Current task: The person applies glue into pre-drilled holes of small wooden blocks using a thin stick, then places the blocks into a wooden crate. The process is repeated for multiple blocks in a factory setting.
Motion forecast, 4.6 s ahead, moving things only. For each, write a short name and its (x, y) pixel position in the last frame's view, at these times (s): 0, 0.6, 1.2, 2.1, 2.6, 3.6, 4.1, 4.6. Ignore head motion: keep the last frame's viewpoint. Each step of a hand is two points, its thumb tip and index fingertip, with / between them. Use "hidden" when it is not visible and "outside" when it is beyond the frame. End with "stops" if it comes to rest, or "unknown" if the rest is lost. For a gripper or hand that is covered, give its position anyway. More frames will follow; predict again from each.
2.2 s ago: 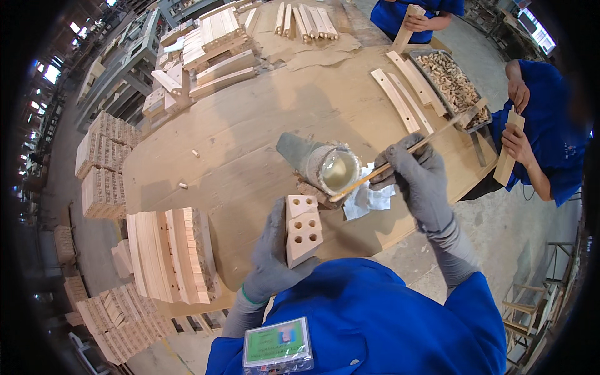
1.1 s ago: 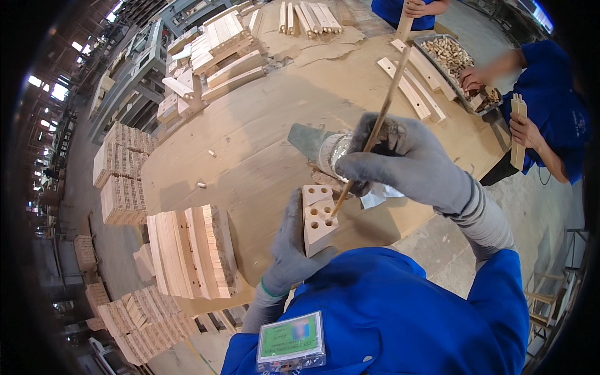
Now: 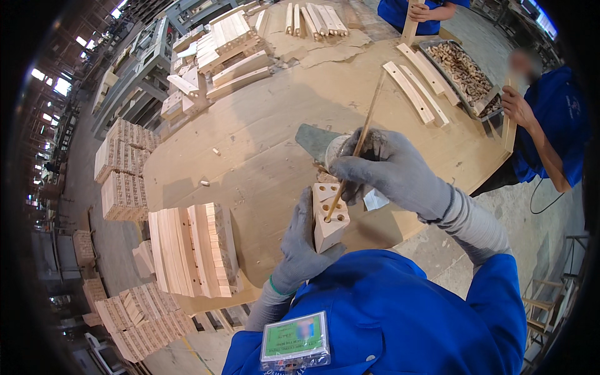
thin wooden glue stick: (357, 147) (353, 140) (379, 142) (442, 163) (426, 232) hidden hidden hidden
bundle of three drilled wooden blocks: (329, 217) (330, 217) (322, 217) (231, 210) (259, 226) (410, 105) (388, 100) (398, 92)
left hand: (338, 245)/(304, 190) (342, 245)/(307, 191) (331, 244)/(298, 191) (184, 210)/(196, 191) (194, 208)/(226, 175) (404, 196)/(361, 148) (365, 222)/(323, 192) (348, 245)/(318, 220)
right hand: (339, 165)/(342, 168) (341, 176)/(343, 164) (360, 173)/(355, 159) (434, 157)/(405, 122) (391, 222)/(376, 165) (412, 105)/(418, 92) (376, 122)/(369, 116) (391, 118)/(386, 114)

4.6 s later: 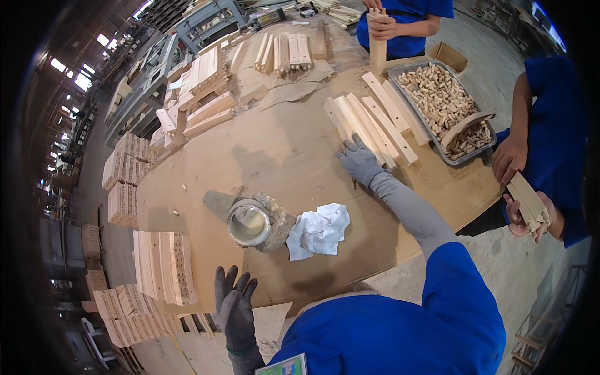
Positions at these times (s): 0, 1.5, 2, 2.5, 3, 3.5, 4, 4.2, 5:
thin wooden glue stick: hidden (182, 218) (167, 213) (179, 222) (190, 230) (187, 215) (190, 230) (191, 238) (206, 291)
bundle of three drilled wooden blocks: (360, 129) (348, 136) stops
bundle of three drilled wooden blocks: hidden (178, 262) (167, 265) (168, 268) (188, 269) (190, 262) (174, 272) (169, 276) (216, 296)
left hand: (231, 293)/(222, 268) (196, 297)/(186, 300) (173, 295)/(168, 300) (176, 292)/(164, 299) (195, 295)/(180, 308) (193, 276)/(169, 268) (190, 281)/(160, 268) (204, 290)/(164, 272) (247, 296)/(209, 277)
right hand: (345, 161)/(342, 155) (185, 229)/(179, 215) (166, 227)/(165, 214) (165, 230)/(160, 220) (183, 228)/(180, 219) (184, 225)/(180, 216) (153, 239)/(150, 223) (147, 270)/(141, 244) (209, 305)/(190, 275)

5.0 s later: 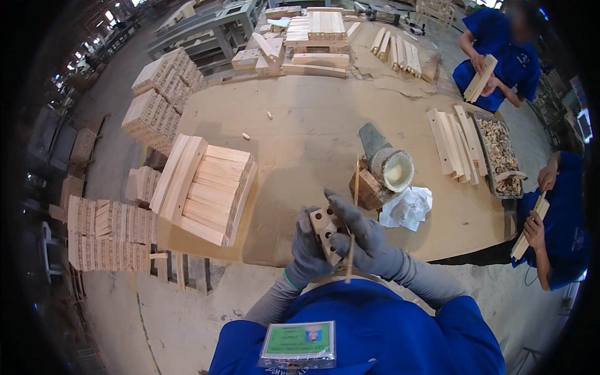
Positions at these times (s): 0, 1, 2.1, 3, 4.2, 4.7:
thin wooden glue stick: (353, 220) (434, 190) (421, 216) (435, 150) (430, 143) (432, 190)
bundle of three drilled wooden blocks: (329, 234) (296, 218) (353, 213) (368, 222) (369, 223) (343, 209)
left hand: (344, 246)/(311, 213) (322, 247)/(314, 220) (357, 244)/(340, 185) (362, 250)/(358, 188) (361, 252)/(359, 188) (349, 243)/(333, 183)
right hand: (338, 241)/(339, 195) (422, 183)/(425, 182) (410, 213)/(418, 209) (414, 157)/(417, 160) (412, 154)/(414, 148) (421, 190)/(423, 184)

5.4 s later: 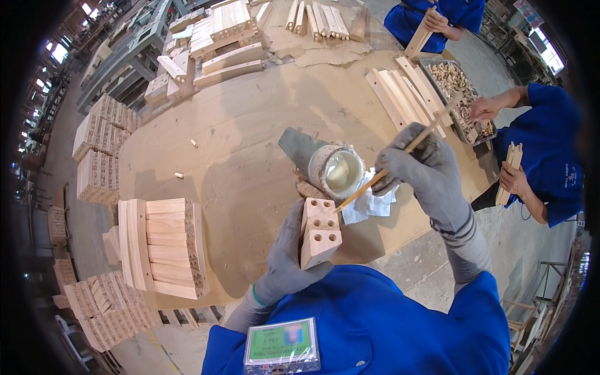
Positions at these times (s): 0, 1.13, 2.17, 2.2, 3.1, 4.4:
thin wooden glue stick: (398, 155) (367, 155) (393, 214) (393, 213) (393, 191) (395, 164)
bundle of three drilled wooden blocks: (320, 232) (323, 233) (307, 228) (306, 229) (313, 229) (318, 230)
right hand: (387, 157)/(387, 155) (346, 173)/(353, 165) (374, 204)/(383, 202) (375, 205)/(384, 202) (406, 183)/(409, 181) (382, 166)/(383, 164)

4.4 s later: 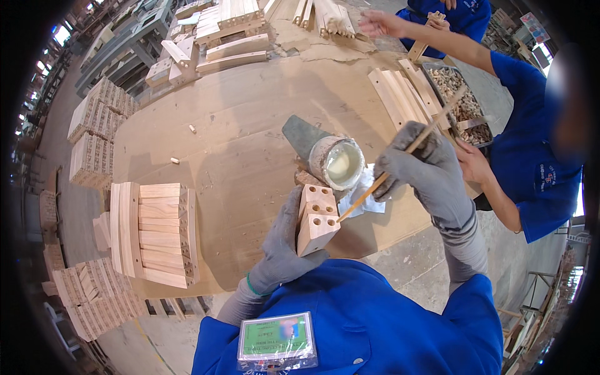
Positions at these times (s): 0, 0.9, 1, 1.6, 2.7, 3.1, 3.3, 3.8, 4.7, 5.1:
thin wooden glue stick: (401, 155) (389, 149) (386, 146) (362, 144) (346, 181) (339, 195) (329, 219) (409, 177) (394, 220) (390, 213)
bundle of three drilled wooden blocks: (317, 219) (319, 220) (319, 220) (318, 220) (341, 173) (284, 174) (271, 192) (241, 223) (257, 223) (273, 226)
left hand: (322, 251)/(296, 189) (322, 254)/(297, 189) (322, 253)/(298, 188) (322, 252)/(295, 189) (346, 212)/(388, 208) (317, 206)/(307, 146) (315, 233)/(276, 172) (278, 254)/(221, 196) (288, 256)/(238, 191) (297, 261)/(248, 187)
right hand: (389, 155)/(390, 154) (363, 161)/(362, 157) (362, 157)/(360, 154) (338, 185)/(340, 164) (352, 144)/(316, 125) (306, 245)/(315, 154) (308, 258)/(299, 192) (394, 178)/(394, 169) (377, 217)/(382, 209) (373, 213)/(378, 205)

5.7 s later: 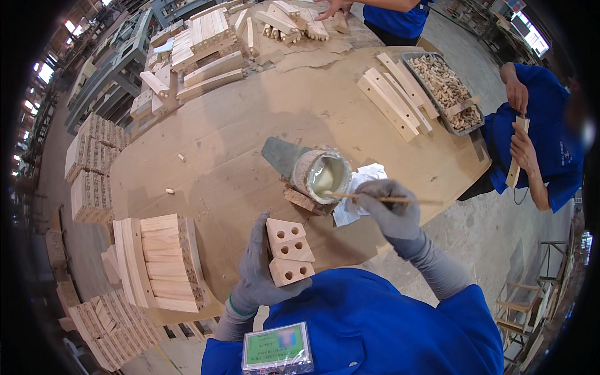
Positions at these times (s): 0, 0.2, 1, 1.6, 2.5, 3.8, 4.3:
thin wooden glue stick: (380, 198) (374, 226) (377, 174) (362, 180) (357, 182) (371, 228) (374, 173)
bundle of three drilled wooden blocks: (290, 251) (290, 251) (307, 251) (310, 251) (308, 248) (281, 241) (297, 240)
left hand: (308, 282)/(264, 218) (310, 283)/(266, 220) (321, 282)/(285, 218) (321, 280)/(288, 218) (321, 276)/(285, 218) (304, 267)/(259, 211) (307, 268)/(268, 206)
right hand: (362, 201)/(365, 194) (361, 223)/(368, 213) (340, 203)/(344, 197) (331, 202)/(335, 195) (332, 211)/(336, 195) (354, 227)/(363, 219) (350, 185)/(351, 182)

